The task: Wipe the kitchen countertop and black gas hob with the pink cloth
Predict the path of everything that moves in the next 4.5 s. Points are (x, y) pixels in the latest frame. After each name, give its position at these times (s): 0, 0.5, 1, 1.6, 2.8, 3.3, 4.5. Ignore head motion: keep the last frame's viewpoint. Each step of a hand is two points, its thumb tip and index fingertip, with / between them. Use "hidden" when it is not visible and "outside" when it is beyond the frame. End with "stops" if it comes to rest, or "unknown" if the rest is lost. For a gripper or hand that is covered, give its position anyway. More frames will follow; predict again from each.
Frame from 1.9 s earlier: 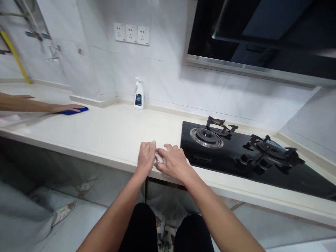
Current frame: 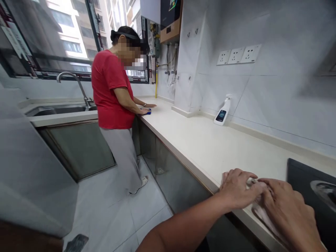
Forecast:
pink cloth: (259, 200) (274, 208) (280, 210) (261, 194) (283, 202) (331, 223) (288, 156)
left hand: (265, 186)/(259, 179) (279, 214)/(268, 181) (294, 236)/(282, 194) (247, 183)/(260, 176) (298, 218)/(299, 209) outside (306, 159)/(298, 154)
right hand: (262, 187)/(258, 184) (285, 202)/(278, 188) unknown

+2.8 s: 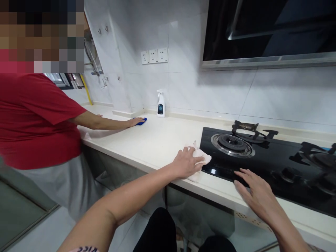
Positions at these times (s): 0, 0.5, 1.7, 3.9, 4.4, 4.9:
pink cloth: (197, 160) (214, 160) (203, 128) (195, 132) (162, 126) (188, 133)
left hand: (202, 166)/(205, 160) (224, 175)/(226, 168) (210, 126)/(208, 125) (201, 132)/(200, 129) (169, 126)/(166, 124) (194, 135)/(194, 134)

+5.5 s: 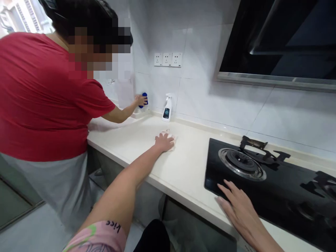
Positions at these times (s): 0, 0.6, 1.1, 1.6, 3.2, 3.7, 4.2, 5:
pink cloth: (167, 140) (193, 159) (179, 131) (162, 132) (139, 147) (162, 130) (201, 147) (187, 152)
left hand: (175, 143)/(175, 140) (201, 164)/(203, 160) (184, 132)/(183, 129) (169, 134)/(166, 131) (146, 145)/(145, 139) (168, 129)/(164, 127) (208, 148)/(206, 145) (193, 153)/(193, 148)
right hand: (220, 201)/(219, 187) (202, 193)/(207, 179) unknown

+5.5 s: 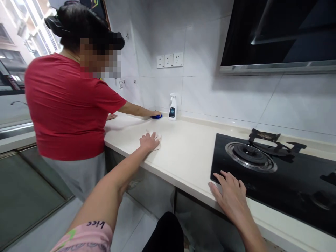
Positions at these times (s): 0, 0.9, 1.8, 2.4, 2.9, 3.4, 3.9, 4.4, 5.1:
pink cloth: (152, 141) (146, 150) (190, 178) (205, 193) (221, 197) outside (240, 204) (293, 230) outside
left hand: (159, 139)/(155, 134) (152, 150)/(152, 145) (201, 191)/(200, 179) (183, 175)/(189, 172) (186, 162)/(187, 161) (190, 164)/(190, 164) (193, 165)/(192, 165) stops
right hand: (213, 183)/(214, 176) (215, 185)/(216, 177) (222, 178)/(216, 173) (191, 192)/(195, 175) (210, 205)/(215, 184) outside (224, 213)/(237, 193) (284, 247)/(293, 223) outside

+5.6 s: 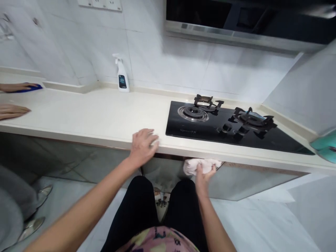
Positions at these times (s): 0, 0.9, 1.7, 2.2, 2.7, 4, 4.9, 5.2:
pink cloth: (200, 167) (181, 162) (225, 166) hidden hidden (147, 164) (117, 165) (85, 130)
left hand: (155, 140)/(157, 138) (167, 152)/(167, 142) (171, 152)/(168, 143) (172, 156)/(168, 143) (164, 165)/(164, 151) (141, 160)/(136, 159) (115, 158)/(112, 155) (104, 135)/(95, 128)
right hand: (201, 163)/(213, 163) (179, 158)/(191, 158) (224, 162)/(234, 163) unknown

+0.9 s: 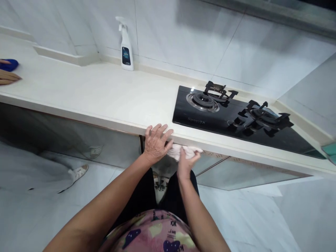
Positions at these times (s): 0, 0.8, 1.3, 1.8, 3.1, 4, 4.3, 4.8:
pink cloth: (184, 152) (229, 161) hidden hidden (149, 150) (118, 148) (83, 107) (104, 115)
left hand: (171, 140)/(172, 131) (175, 141)/(173, 131) (176, 145)/(173, 131) (168, 154)/(169, 139) (143, 146)/(137, 144) (116, 141)/(112, 137) (104, 115)/(94, 106) (122, 133)/(112, 112)
right hand: (183, 148)/(195, 149) (228, 156)/(238, 159) unknown

